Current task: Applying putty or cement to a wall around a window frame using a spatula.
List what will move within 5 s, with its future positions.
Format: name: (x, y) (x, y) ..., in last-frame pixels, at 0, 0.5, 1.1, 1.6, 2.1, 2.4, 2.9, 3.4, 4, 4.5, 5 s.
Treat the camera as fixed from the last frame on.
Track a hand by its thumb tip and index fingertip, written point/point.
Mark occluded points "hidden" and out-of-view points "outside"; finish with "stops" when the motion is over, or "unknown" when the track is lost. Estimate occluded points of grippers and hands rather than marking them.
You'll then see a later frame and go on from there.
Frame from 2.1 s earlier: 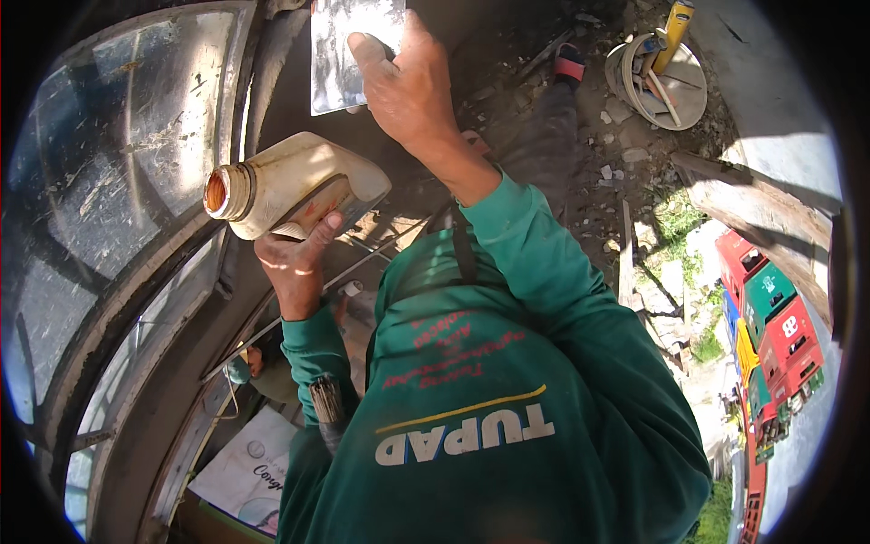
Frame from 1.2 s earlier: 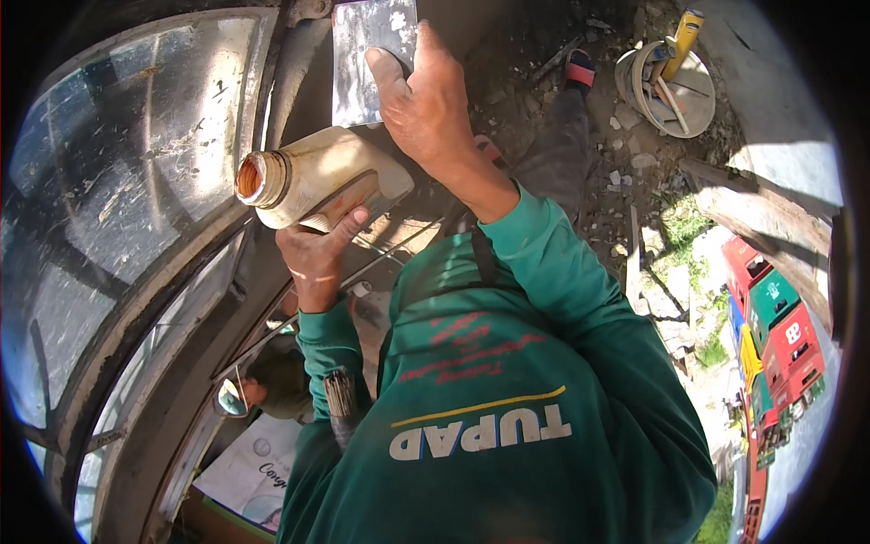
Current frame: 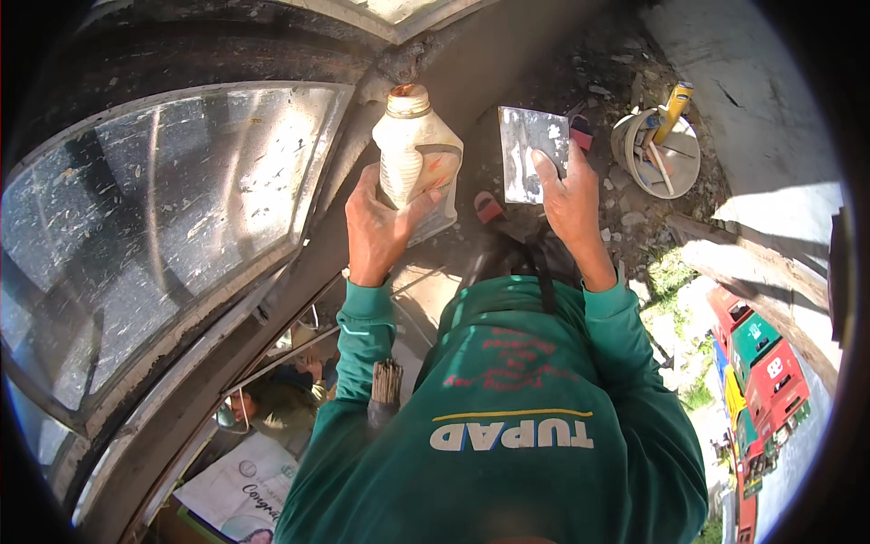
cream plastic oil bottle: (417, 160) (395, 154) (421, 163) (483, 126) (510, 95) (515, 86) (522, 76) (524, 72) (450, 179) (417, 194) (409, 207)
flat rectangular metal spatula: (533, 155) (549, 138) (557, 129) (601, 128) (658, 153) (674, 161) (674, 161) (666, 165) (419, 73) (423, 48) (426, 50)
left hand: (437, 195)/(407, 172) (418, 191)/(382, 169) (445, 194)/(420, 161) (511, 154)/(486, 122) (543, 121)/(518, 85) (549, 106)/(528, 72) (555, 97)/(532, 60) (561, 98)/(534, 57) (478, 201)/(438, 168) (443, 217)/(404, 185) (435, 226)/(401, 199)
right hand: (537, 151)/(547, 153) (553, 134)/(556, 134) (560, 125)/(564, 125) (602, 125)/(610, 122) (668, 152)/(671, 146) (682, 163)/(687, 159) (681, 161)/(689, 158) (674, 164)/(681, 158) (408, 63)/(422, 30) (408, 43)/(432, 23) (411, 39)/(439, 32)

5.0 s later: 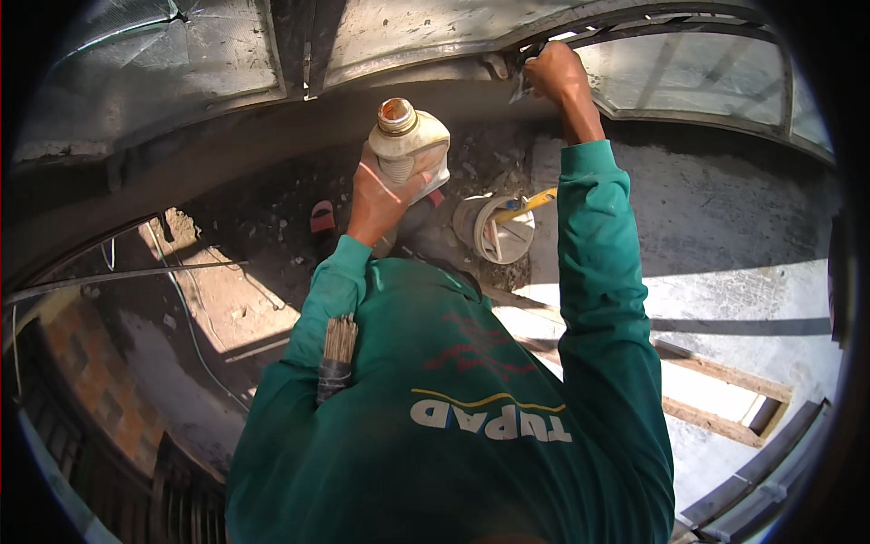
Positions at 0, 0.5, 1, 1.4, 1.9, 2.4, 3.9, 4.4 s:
cream plastic oil bottle: (409, 147) (410, 147) (410, 149) (397, 156) (391, 157) (417, 158) (535, 134) (543, 129)
flat rectangular metal spatula: (523, 75) (531, 77) (538, 84) (515, 78) (535, 86) (545, 88) (534, 228) (538, 230)
left hand: (426, 175)/(400, 137) (427, 176)/(399, 136) (426, 177)/(399, 138) (418, 182)/(386, 144) (411, 184)/(374, 143) (430, 188)/(401, 145) (549, 156)/(536, 129) (560, 149)/(550, 126)
right hand: (532, 65)/(539, 75) (540, 67)/(547, 76) (538, 69)/(548, 67) (528, 70)/(538, 71) (542, 74)/(555, 77) (546, 81)/(552, 77) (541, 224)/(542, 223) (544, 226)/(547, 225)

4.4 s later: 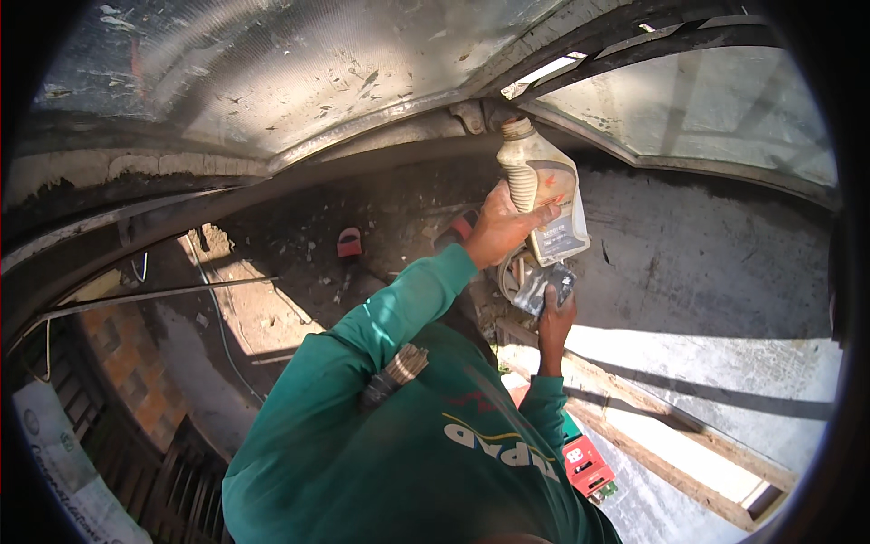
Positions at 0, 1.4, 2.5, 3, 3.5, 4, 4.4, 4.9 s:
cream plastic oil bottle: (541, 185) (551, 186) (534, 184) (421, 223) (387, 221) (388, 224) (375, 230) (341, 231)
flat rectangular metal spatula: (545, 288) (541, 288) (533, 285) (535, 159) (512, 133) (517, 132) (490, 171) (469, 161)
left hand: (558, 211)/(552, 180) (566, 200)/(560, 173) (549, 212)/(540, 178) (433, 254)/(413, 210) (400, 250)/(377, 204) (402, 255)/(378, 209) (388, 261)/(365, 218) (355, 262)/(335, 225)
right hand: (550, 286)/(557, 282) (547, 288)/(552, 283) (540, 284)/(544, 281) (544, 175)/(548, 165) (527, 151)/(525, 129) (528, 147)/(539, 133) (502, 170)/(499, 167) (482, 164)/(480, 158)

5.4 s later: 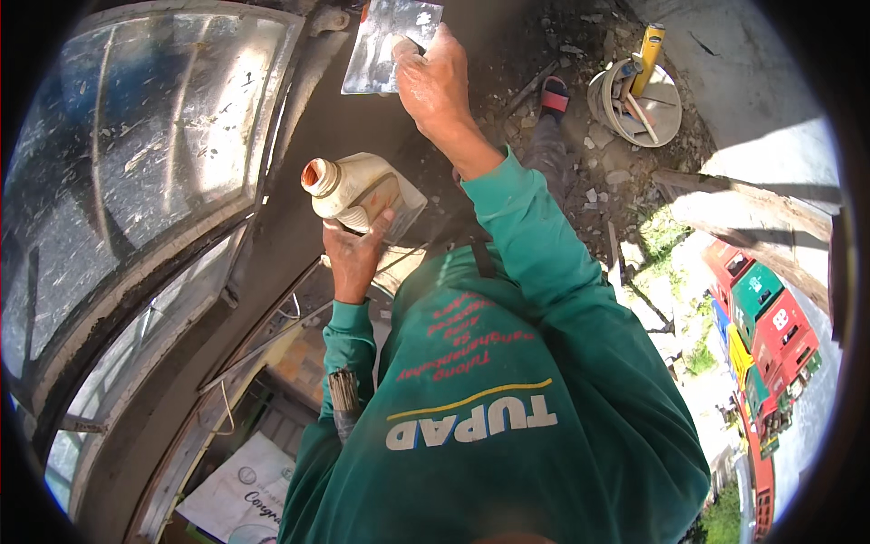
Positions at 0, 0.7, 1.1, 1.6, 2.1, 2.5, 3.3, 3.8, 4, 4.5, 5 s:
cream plastic oil bottle: (360, 192) (364, 200) (351, 205) (357, 190) (360, 189) (361, 178) (375, 180) (373, 168) stops
flat rectangular metal spatula: (390, 48) (382, 42) (371, 59) (397, 49) (406, 43) (418, 28) (404, 25) (390, 34) (403, 40) (411, 34) (395, 48)
left hand: (392, 212)/(358, 189) (390, 218)/(356, 196) (379, 218)/(348, 200) (383, 204)/(351, 186) (386, 201)/(353, 183) (387, 192)/(359, 176) (403, 195)/(369, 174) (398, 184)/(364, 163) stops
right hand: (397, 41)/(403, 37) (396, 42)/(399, 37) (377, 51)/(380, 47) (403, 38)/(402, 34) (418, 25)/(419, 23) (419, 20)/(418, 18) (406, 13)/(408, 11) (401, 27)/(400, 25) (411, 31)/(409, 26) (415, 26)/(417, 23) (403, 41)/(407, 37)

